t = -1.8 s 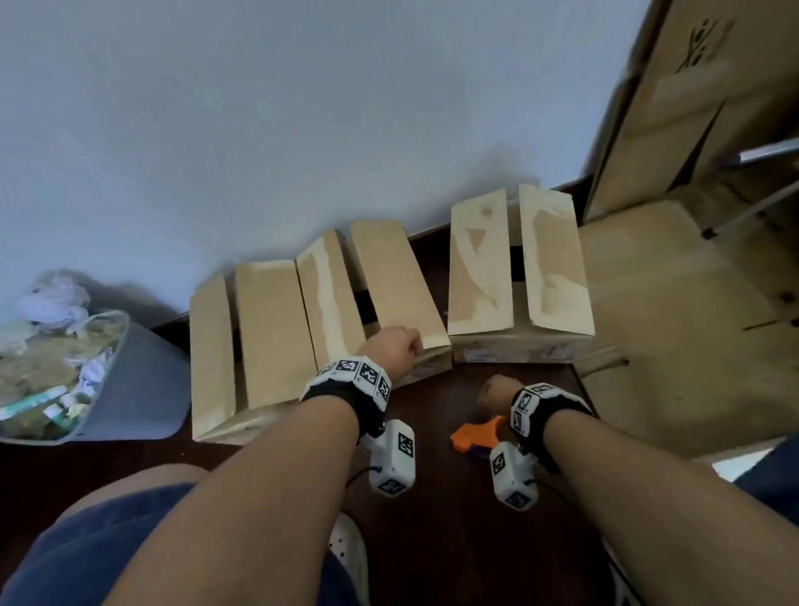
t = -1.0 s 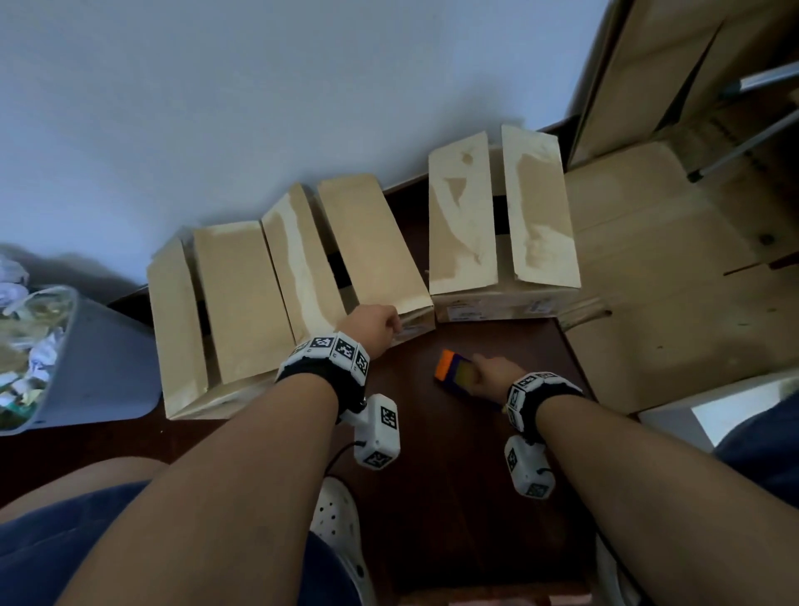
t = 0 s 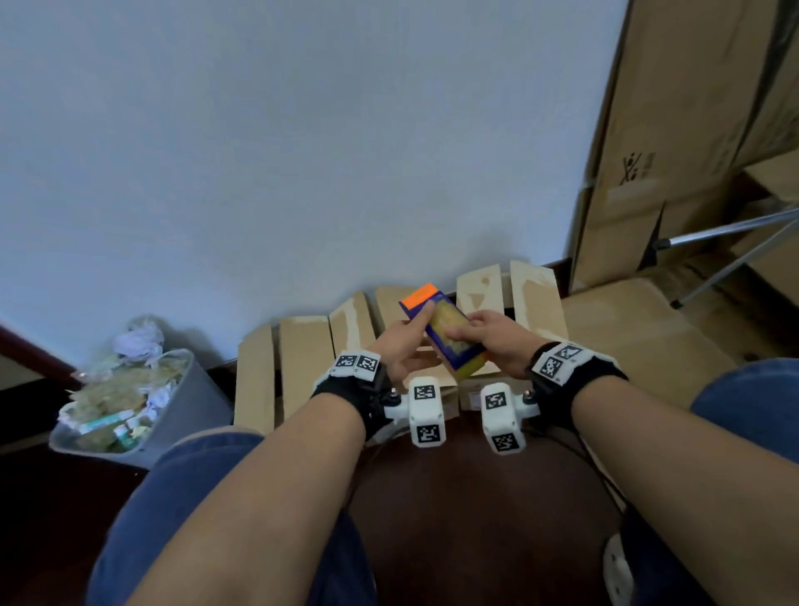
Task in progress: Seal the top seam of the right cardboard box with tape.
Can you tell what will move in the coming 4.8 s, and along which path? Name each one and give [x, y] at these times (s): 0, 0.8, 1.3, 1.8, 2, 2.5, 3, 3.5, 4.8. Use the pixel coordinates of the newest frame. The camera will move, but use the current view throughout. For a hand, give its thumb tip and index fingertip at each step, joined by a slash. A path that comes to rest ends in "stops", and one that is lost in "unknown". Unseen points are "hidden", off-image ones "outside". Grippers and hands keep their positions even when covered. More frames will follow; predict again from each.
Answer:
cardboard box with pale torn patches: [509, 307] [509, 307] [515, 320] [515, 327] [519, 338] [515, 376] [513, 386] [519, 430] [519, 431]
orange and blue tape dispenser: [443, 330] [548, 303] [561, 344] [567, 356] [565, 372] [546, 426] [573, 401] [559, 393] [564, 413]
left hand: [435, 305]/[442, 327] [470, 338]/[460, 328] [469, 381]/[481, 357] [465, 397]/[485, 374] [464, 403]/[482, 383] [456, 431]/[462, 409] [473, 441]/[508, 415] [446, 451]/[486, 459] [455, 485]/[512, 459]
right hand: [445, 335]/[446, 336] [533, 324]/[555, 321] [552, 361]/[560, 353] [557, 377]/[564, 382] [554, 395]/[558, 399] [537, 443]/[529, 410] [558, 428]/[560, 422] [550, 419]/[567, 406] [562, 440]/[571, 428]

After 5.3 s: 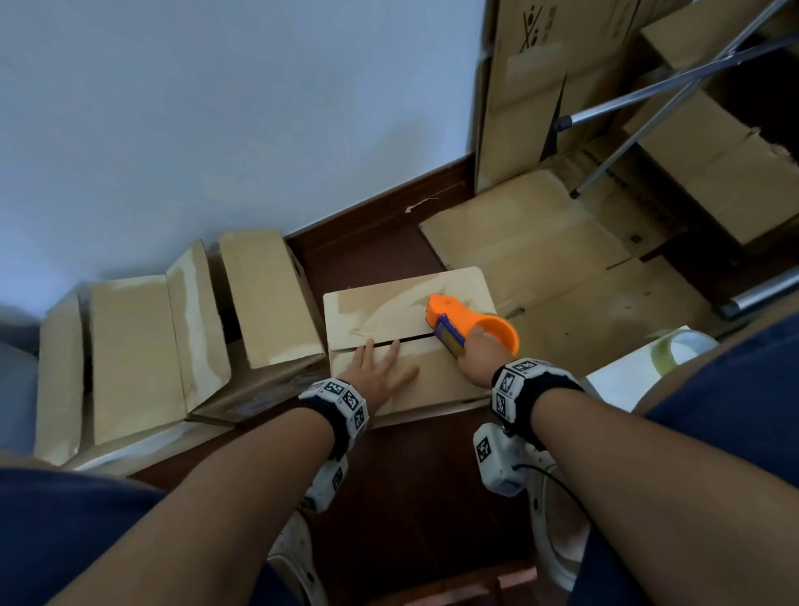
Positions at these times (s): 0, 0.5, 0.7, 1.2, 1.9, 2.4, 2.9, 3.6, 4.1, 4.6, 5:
cardboard box with pale torn patches: [412, 342] [423, 381] [421, 388] [418, 387] [424, 388] [433, 382] [424, 381] [434, 388] stops
orange and blue tape dispenser: [467, 326] [446, 283] [438, 294] [437, 300] [444, 296] [419, 349] [427, 359] [432, 379] [436, 384] [430, 381] [422, 378]
left hand: [373, 420]/[416, 362] [347, 417]/[406, 401] [344, 430]/[397, 379] [346, 433]/[379, 359] [348, 430]/[383, 354] [354, 420]/[387, 349] [350, 347]/[355, 313] [364, 338]/[364, 319] [398, 345]/[406, 357] [387, 355]/[397, 358] [363, 346]/[370, 347]
right hand: [463, 356]/[472, 341] [452, 314]/[454, 293] [437, 314]/[446, 301] [436, 327]/[448, 299] [442, 323]/[451, 313] [402, 343]/[432, 365] [408, 356]/[444, 366] [414, 378]/[455, 386] [417, 386]/[450, 391] [409, 385]/[446, 388] [403, 383]/[443, 383]

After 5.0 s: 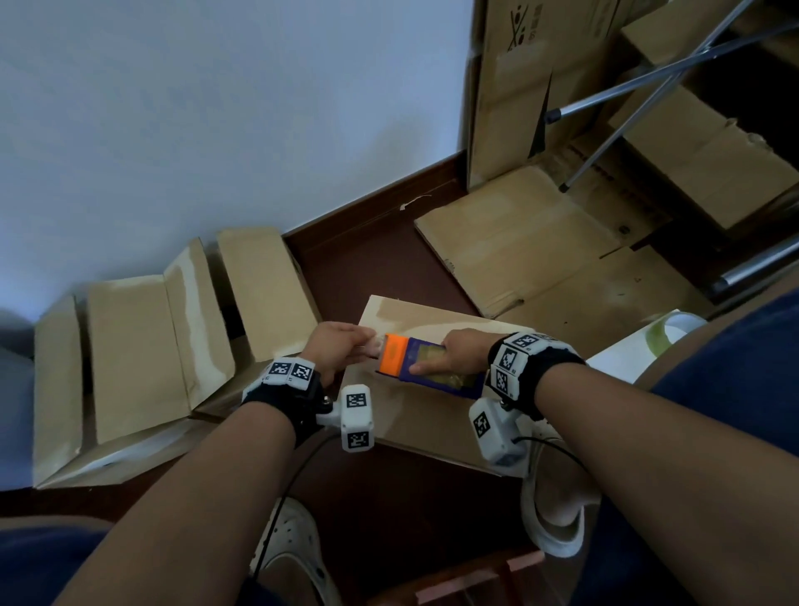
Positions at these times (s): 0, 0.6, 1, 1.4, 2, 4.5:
cardboard box with pale torn patches: [434, 381] [434, 381] [434, 381] [434, 381] [434, 381] [446, 353]
orange and blue tape dispenser: [427, 364] [429, 369] [428, 370] [431, 374] [427, 373] [401, 275]
left hand: [367, 336]/[373, 337] [338, 321]/[347, 326] [335, 327]/[343, 333] [325, 343]/[333, 346] [336, 352]/[336, 351] [409, 375]/[402, 382]
right hand: [409, 369]/[448, 369] [412, 372]/[452, 372] [414, 372]/[453, 373] [413, 374]/[453, 375] [408, 372]/[448, 372] [527, 366]/[532, 363]

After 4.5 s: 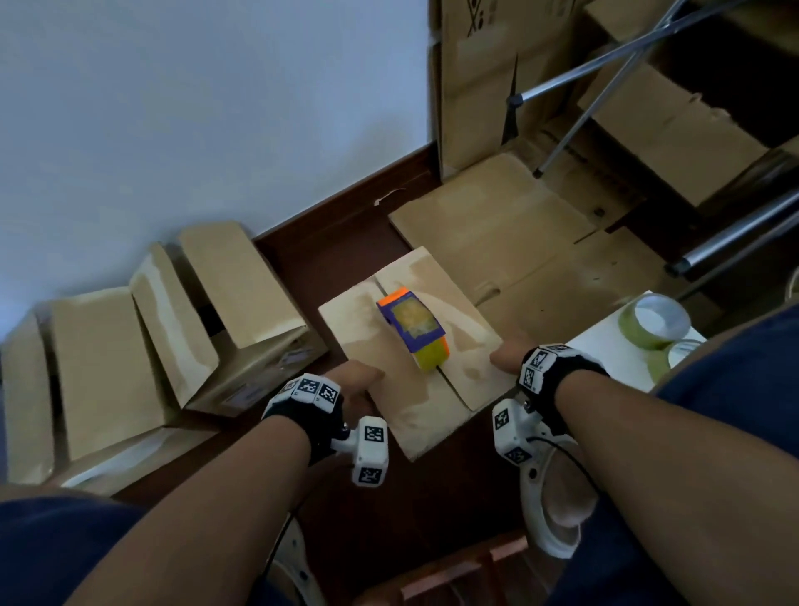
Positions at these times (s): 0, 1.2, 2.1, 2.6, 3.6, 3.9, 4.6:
cardboard box with pale torn patches: [418, 350] [372, 305] [372, 292] stops
orange and blue tape dispenser: [415, 327] [415, 327] [415, 327] [415, 327] [361, 273] [359, 271] [374, 308]
left hand: [382, 374]/[377, 382] [362, 392]/[346, 332] [376, 367]/[375, 329] [364, 366]/[390, 334] [364, 365]/[380, 340] [366, 364]/[373, 331] [371, 365]/[372, 330]
right hand: [500, 358]/[507, 354] [408, 370]/[413, 320] [402, 358]/[405, 317] [400, 359]/[405, 316] [371, 263]/[362, 270] [363, 255]/[359, 277] [379, 290]/[371, 313]

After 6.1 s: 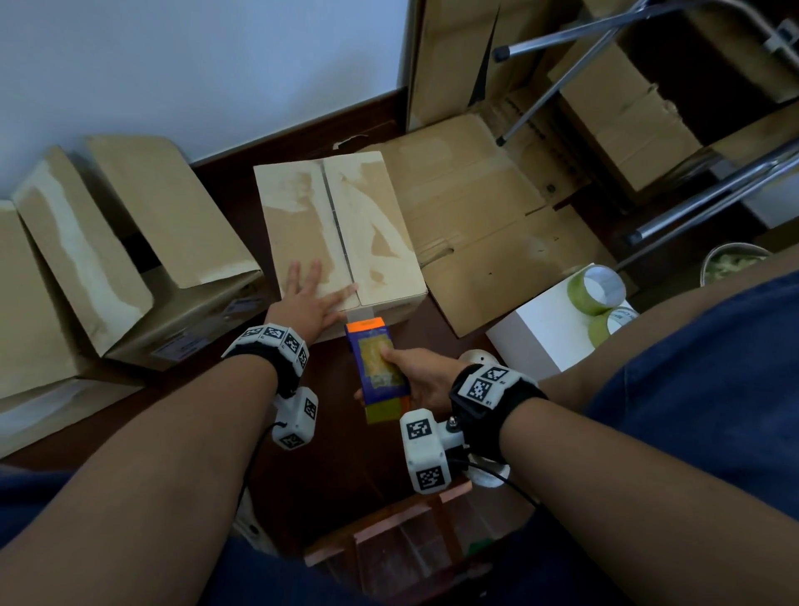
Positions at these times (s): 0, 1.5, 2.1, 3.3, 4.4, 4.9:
cardboard box with pale torn patches: [338, 237] [338, 237] [355, 259] stops
orange and blue tape dispenser: [377, 367] [370, 342] [392, 366] stops
left hand: [336, 308]/[353, 274] [325, 321]/[326, 267] [337, 337]/[346, 309] [314, 210]/[292, 181] [338, 231]/[304, 186] [337, 231]/[305, 188]
right hand: [383, 348]/[366, 372] [361, 351]/[375, 353] [440, 294]/[445, 296] [343, 209]/[369, 167] [334, 209]/[365, 169] [329, 193]/[370, 170]

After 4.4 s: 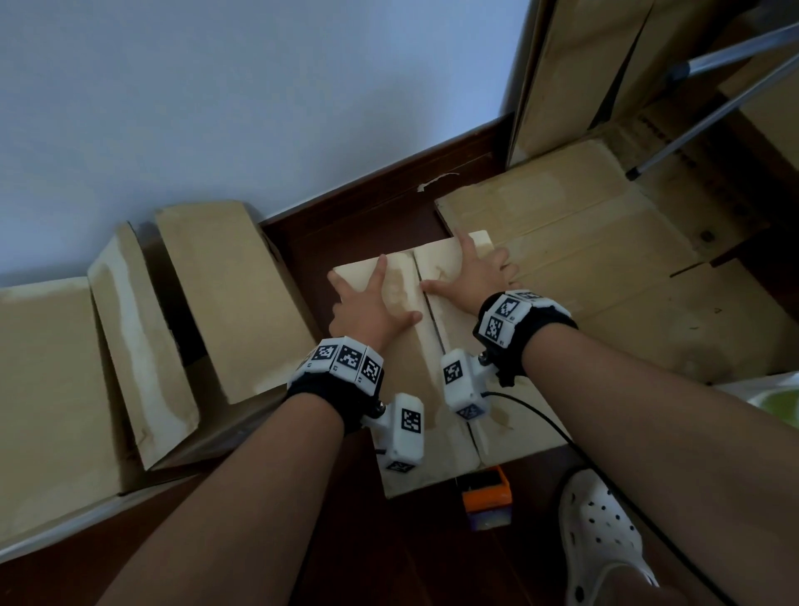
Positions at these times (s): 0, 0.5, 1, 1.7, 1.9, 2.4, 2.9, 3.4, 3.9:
left hand: [422, 315]/[383, 256] [421, 315]/[384, 258] [421, 315]/[382, 257] [420, 357]/[378, 288] [421, 361]/[372, 295] [433, 403]/[416, 336] [443, 502]/[433, 391] [446, 497]/[446, 392] [451, 460]/[469, 394]
right hand: [418, 285]/[460, 231] [413, 263]/[465, 230] [421, 299]/[462, 234] [435, 351]/[466, 279] [435, 363]/[464, 294] [458, 431]/[470, 342] [470, 450]/[471, 354] [504, 406]/[509, 356] [536, 492]/[534, 483]

